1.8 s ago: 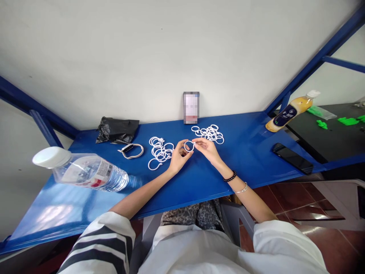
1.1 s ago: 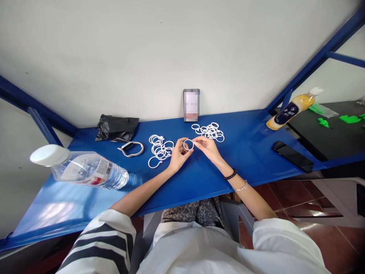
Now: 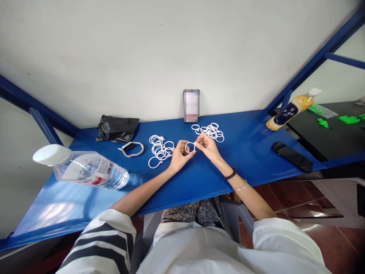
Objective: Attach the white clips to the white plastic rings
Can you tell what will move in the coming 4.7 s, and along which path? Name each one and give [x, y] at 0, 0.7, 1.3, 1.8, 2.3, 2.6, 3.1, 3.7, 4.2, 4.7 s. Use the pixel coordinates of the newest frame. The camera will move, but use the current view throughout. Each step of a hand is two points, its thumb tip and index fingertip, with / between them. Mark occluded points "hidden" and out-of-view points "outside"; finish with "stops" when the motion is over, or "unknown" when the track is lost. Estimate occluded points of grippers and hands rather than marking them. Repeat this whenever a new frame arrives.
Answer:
left hand: [197, 151]/[190, 145] [191, 144]/[193, 149] [188, 143]/[192, 149] [190, 144]/[192, 149] [191, 147]/[191, 154] [192, 148]/[191, 158] [194, 150]/[189, 160] [190, 145]/[192, 150] [191, 146]/[191, 152] [192, 147]/[191, 154]
right hand: [194, 143]/[197, 142] [193, 142]/[193, 142] [192, 144]/[190, 141] [192, 143]/[192, 145] [192, 145]/[192, 147] [191, 148]/[192, 148] [193, 150]/[196, 150] [192, 145]/[190, 144] [191, 146]/[189, 146] [191, 146]/[190, 148]

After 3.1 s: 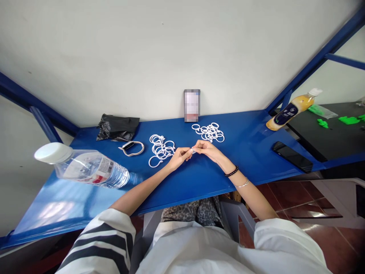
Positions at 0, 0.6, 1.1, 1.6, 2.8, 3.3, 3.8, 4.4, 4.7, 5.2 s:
left hand: [195, 149]/[189, 159] [191, 145]/[192, 150] [192, 146]/[191, 152] [193, 147]/[191, 153] [192, 146]/[192, 140] [189, 145]/[191, 139] [190, 146]/[193, 138] [189, 146]/[192, 138] [190, 146]/[191, 139] [189, 144]/[188, 143]
right hand: [193, 149]/[196, 150] [192, 145]/[190, 144] [192, 146]/[189, 146] [192, 146]/[190, 147] [193, 142]/[194, 141] [193, 142]/[190, 138] [195, 140]/[191, 138] [194, 143]/[190, 139] [194, 142]/[189, 139] [192, 144]/[187, 144]

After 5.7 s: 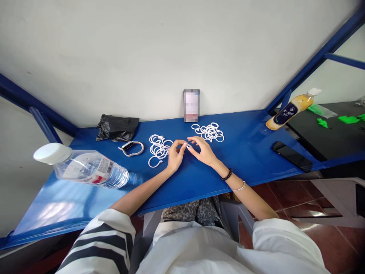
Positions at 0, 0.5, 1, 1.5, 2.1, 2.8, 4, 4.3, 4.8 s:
left hand: [187, 143]/[187, 145] [188, 144]/[187, 147] [188, 144]/[187, 146] [189, 143]/[191, 150] [189, 143]/[188, 145] [189, 145]/[190, 140] [189, 146]/[190, 140] [191, 146]/[190, 139] [195, 149]/[191, 140]
right hand: [189, 148]/[186, 139] [187, 151]/[185, 142] [187, 151]/[187, 142] [188, 148]/[189, 141] [194, 143]/[190, 141] [194, 142]/[189, 140] [192, 145]/[188, 140] [192, 144]/[186, 140] [194, 141]/[188, 141]

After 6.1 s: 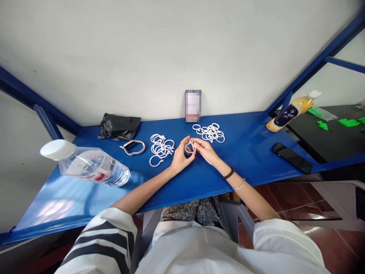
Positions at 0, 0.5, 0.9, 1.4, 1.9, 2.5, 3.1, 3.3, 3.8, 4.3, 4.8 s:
white plastic ring with clip: [189, 148] [191, 144] [190, 144] [189, 142] [189, 143] [187, 142] [189, 143] [190, 145] [198, 138] [212, 135] hidden
white plastic ring with clip: hidden hidden hidden hidden hidden hidden hidden hidden hidden [169, 145] [187, 144]
left hand: [194, 152]/[190, 137] [195, 150]/[190, 138] [194, 149]/[191, 137] [193, 147]/[188, 136] [193, 147]/[188, 138] [192, 147]/[188, 136] [194, 147]/[189, 139] [195, 149]/[191, 143] [192, 147]/[191, 141] [178, 145]/[180, 137] [187, 151]/[197, 148]
right hand: [193, 143]/[189, 140] [195, 141]/[193, 136] [194, 141]/[192, 137] [195, 140]/[195, 139] [195, 140]/[193, 139] [194, 141]/[192, 140] [196, 140]/[194, 140] [196, 142]/[195, 142] [203, 135]/[201, 134] [214, 134]/[211, 132] [199, 143]/[191, 139]

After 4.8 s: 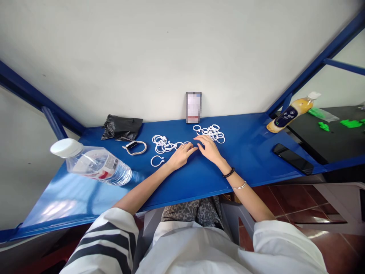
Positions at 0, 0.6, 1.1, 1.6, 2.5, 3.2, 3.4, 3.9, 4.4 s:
white plastic ring with clip: [188, 145] [192, 144] [193, 138] [192, 144] [190, 142] [190, 146] [190, 146] [189, 143] [188, 143]
left hand: [188, 151]/[198, 149] [186, 149]/[190, 139] [188, 145]/[189, 138] [193, 149]/[194, 145] [188, 144]/[189, 147] [188, 143]/[187, 150] [189, 144]/[189, 146] [194, 149]/[189, 139] [192, 146]/[189, 141]
right hand: [199, 143]/[192, 140] [196, 146]/[194, 148] [197, 142]/[195, 143] [196, 143]/[192, 145] [194, 145]/[189, 146] [194, 144]/[189, 138] [194, 143]/[191, 140] [193, 143]/[195, 143] [194, 142]/[192, 141]

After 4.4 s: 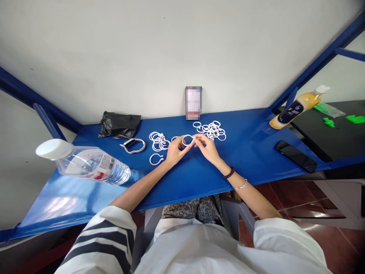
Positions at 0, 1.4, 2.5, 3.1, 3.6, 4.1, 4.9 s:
left hand: [193, 144]/[189, 138] [190, 143]/[187, 146] [187, 140]/[189, 146] [192, 146]/[189, 141] [193, 147]/[190, 141] [193, 147]/[187, 138] [190, 143]/[189, 144]
right hand: [194, 139]/[192, 138] [194, 139]/[191, 140] [192, 141]/[190, 140] [193, 140]/[193, 143] [194, 140]/[194, 145] [191, 141]/[189, 146] [194, 139]/[193, 137]

